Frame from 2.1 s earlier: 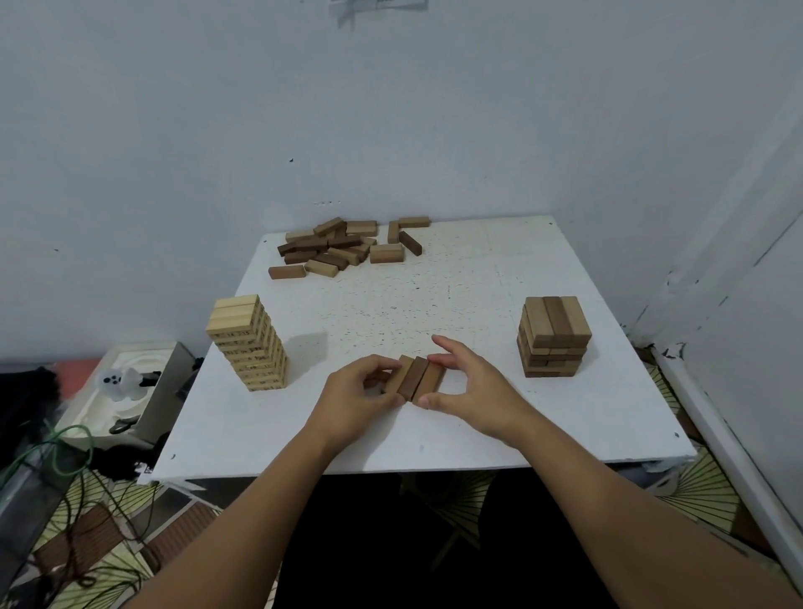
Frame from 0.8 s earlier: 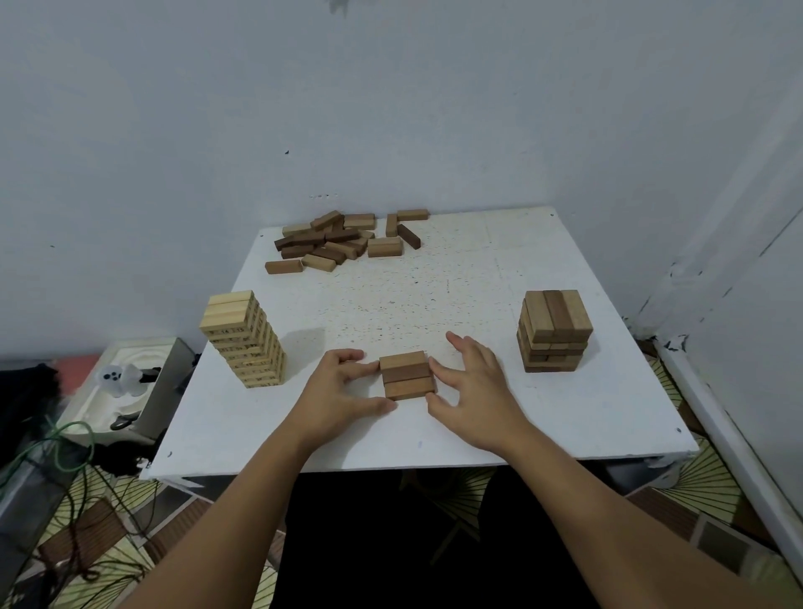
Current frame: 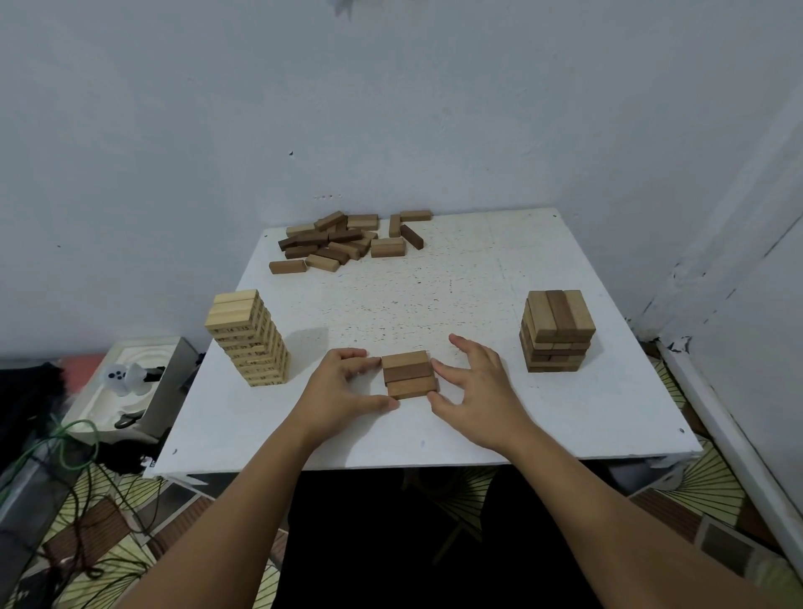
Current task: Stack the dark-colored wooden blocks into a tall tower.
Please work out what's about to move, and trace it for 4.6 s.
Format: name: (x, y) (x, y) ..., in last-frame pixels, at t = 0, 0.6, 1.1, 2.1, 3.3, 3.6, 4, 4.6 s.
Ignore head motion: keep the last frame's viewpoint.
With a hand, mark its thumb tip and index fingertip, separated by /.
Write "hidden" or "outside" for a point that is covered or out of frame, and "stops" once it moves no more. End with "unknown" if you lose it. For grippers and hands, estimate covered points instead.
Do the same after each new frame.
row of three wooden blocks with a dark middle block: (408, 374) (409, 373) (409, 374) (408, 373) (410, 373) (410, 373) (409, 370) (480, 286)
left hand: (398, 401)/(380, 357) (399, 404)/(384, 355) (398, 401)/(383, 354) (398, 401)/(383, 352) (395, 403)/(380, 373) (402, 403)/(387, 342) (400, 398)/(393, 349) (462, 314)/(460, 264)
right hand: (430, 391)/(429, 357) (429, 389)/(435, 345) (431, 395)/(436, 386) (427, 393)/(437, 361) (427, 393)/(438, 349) (424, 393)/(428, 330) (422, 389)/(416, 345) (498, 305)/(493, 253)

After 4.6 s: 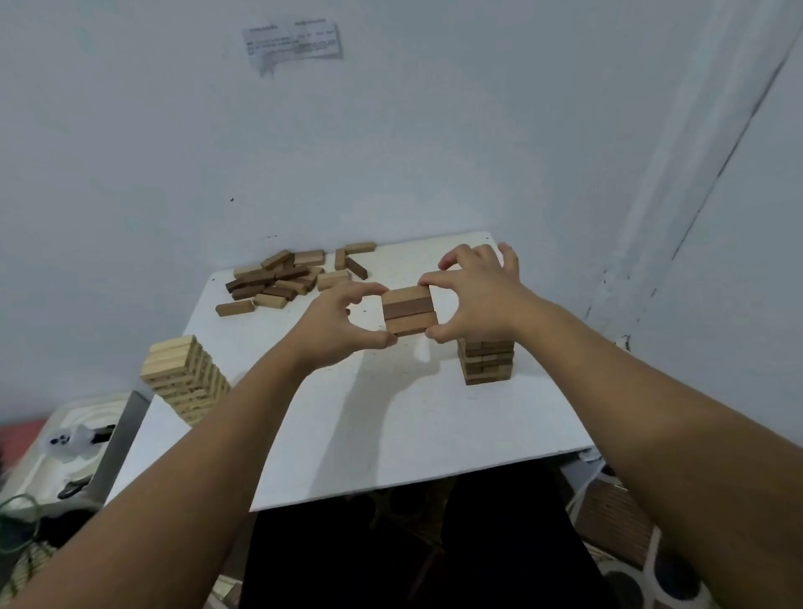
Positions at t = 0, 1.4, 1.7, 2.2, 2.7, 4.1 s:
row of three wooden blocks with a dark middle block: (409, 310) (486, 318) stops
left hand: (394, 338)/(390, 291) (479, 338)/(468, 301) (480, 331)/(451, 289) (447, 281)/(451, 294) (460, 289)/(502, 294) (335, 283)/(333, 274)
right hand: (426, 326)/(419, 279) (502, 337)/(493, 292) (508, 310)/(509, 274) (522, 299)/(505, 291) (522, 296)/(503, 291) (368, 267)/(360, 265)

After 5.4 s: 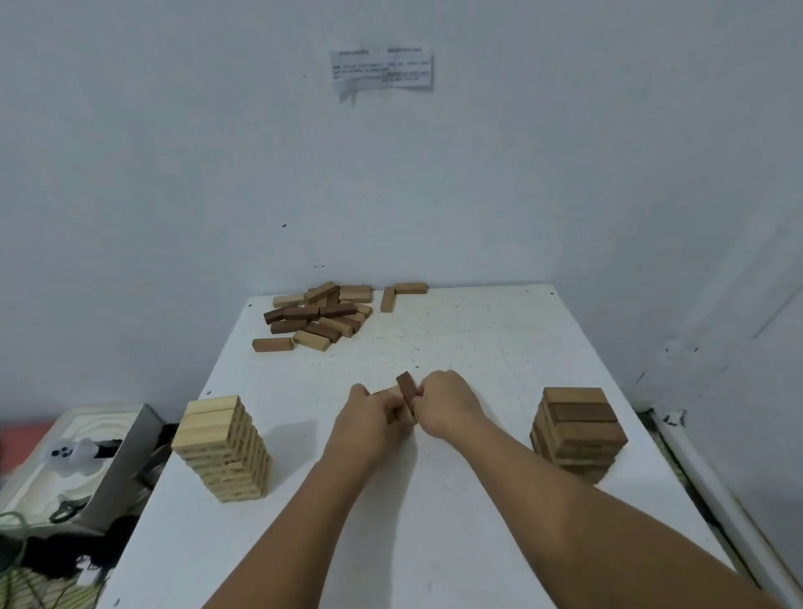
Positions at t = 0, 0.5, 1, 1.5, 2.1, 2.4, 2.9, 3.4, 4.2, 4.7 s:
row of three wooden blocks with a dark end block: (400, 394) (417, 473) (417, 482) (416, 482) (422, 483) (423, 484) (421, 483) (420, 482) (436, 399) (564, 394)
left hand: (405, 419)/(414, 413) (412, 501)/(427, 507) (417, 506)/(403, 454) (400, 492)/(398, 454) (407, 490)/(402, 474) (413, 489)/(402, 471) (407, 524)/(416, 455) (420, 521)/(415, 452) (426, 440)/(432, 375) (562, 431)/(568, 373)
right hand: (418, 400)/(422, 411) (439, 478)/(435, 463) (434, 515)/(430, 452) (435, 520)/(429, 456) (434, 528)/(442, 451) (431, 525)/(433, 460) (431, 528)/(424, 459) (434, 525)/(419, 468) (448, 441)/(439, 378) (583, 430)/(572, 356)

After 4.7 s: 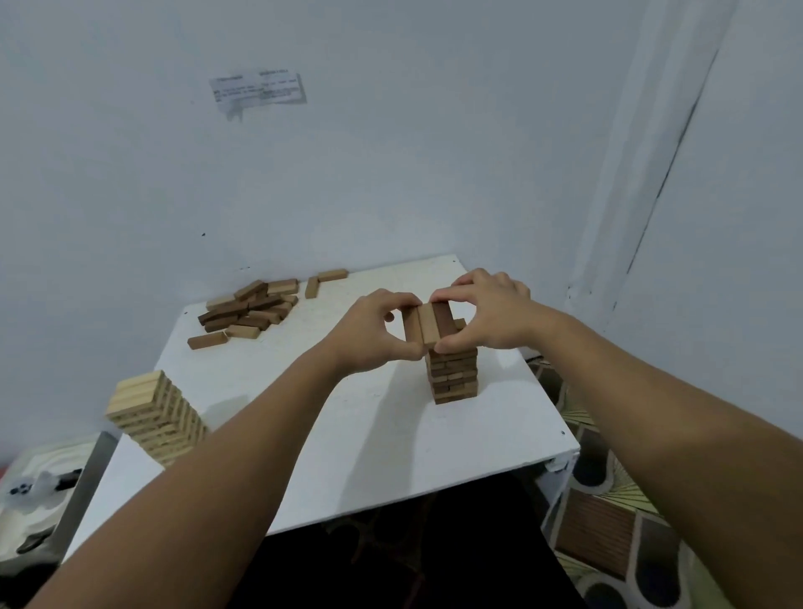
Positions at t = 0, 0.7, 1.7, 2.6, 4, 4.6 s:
row of three wooden blocks with a dark end block: (428, 324) (447, 331) stops
left hand: (423, 349)/(425, 306) (446, 350)/(443, 312) (446, 358)/(435, 320) (311, 309)/(307, 305) (301, 307)/(302, 299) (300, 326)/(303, 315)
right hand: (434, 343)/(428, 293) (456, 347)/(446, 306) (457, 353)/(448, 311) (355, 297)/(355, 293) (332, 299)/(303, 297) (330, 323)/(321, 323)

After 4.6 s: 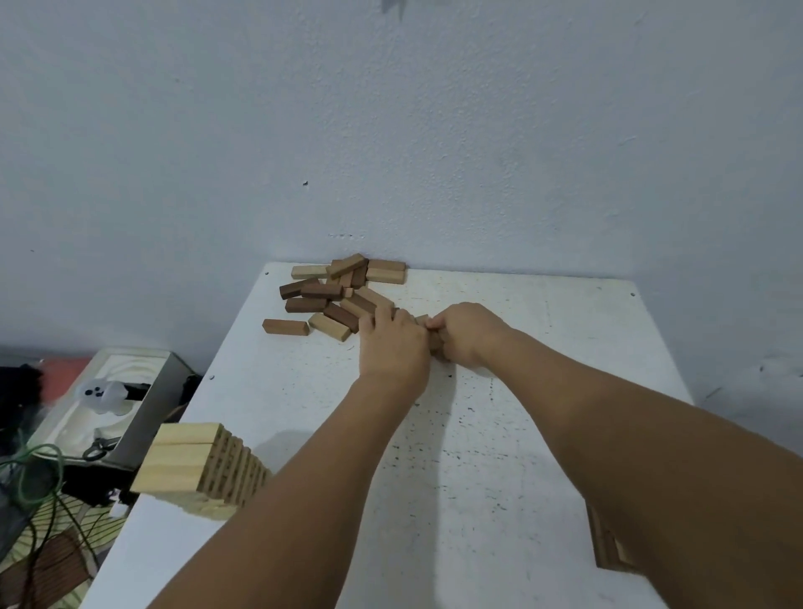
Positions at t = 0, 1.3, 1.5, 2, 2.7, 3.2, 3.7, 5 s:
row of three light brown wooden blocks: (428, 334) (421, 577) (422, 582) (425, 583) (423, 577) (429, 545) stops
dark brown wooden block: (364, 304) (393, 333) stops
left hand: (405, 349)/(410, 329) outside/(403, 601) outside outside outside/(399, 507) (418, 593)/(389, 478) (418, 580)/(397, 521) (410, 588)/(390, 539)
right hand: (442, 350)/(428, 342) (433, 581)/(427, 533) (428, 582)/(435, 500) (425, 579)/(428, 533) (428, 583)/(453, 543) (469, 548)/(473, 508) (473, 551)/(461, 511) (485, 554)/(479, 565)

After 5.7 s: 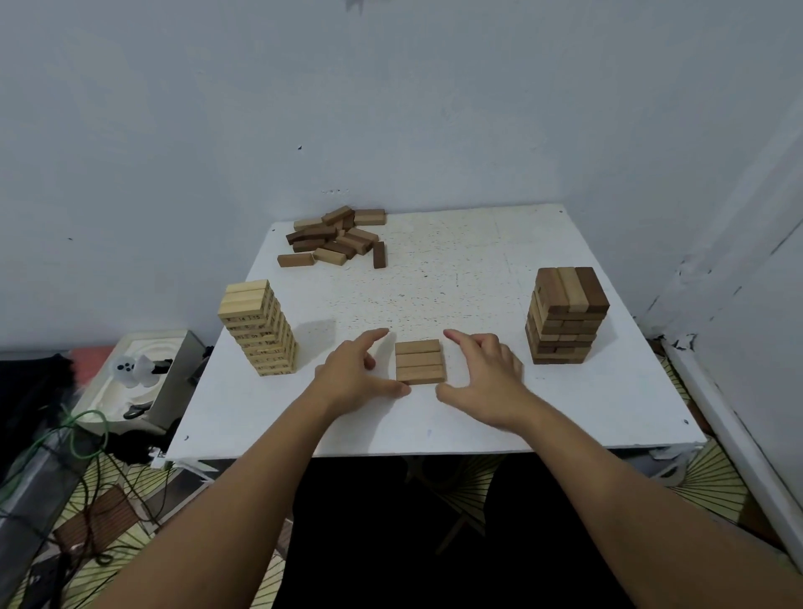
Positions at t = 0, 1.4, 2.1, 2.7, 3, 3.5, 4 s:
row of three light brown wooden blocks: (420, 360) (440, 282) (568, 275) stops
left hand: (413, 384)/(388, 328) (433, 313)/(420, 263) (560, 300)/(549, 255) (569, 301)/(554, 256) (574, 250)/(529, 241) (549, 254)/(541, 259) (549, 256)/(542, 260)
right hand: (437, 383)/(447, 329) (464, 305)/(448, 250) (600, 300)/(583, 245) (601, 302)/(586, 249) (625, 253)/(611, 231) (626, 264)/(600, 255) (630, 263)/(602, 253)

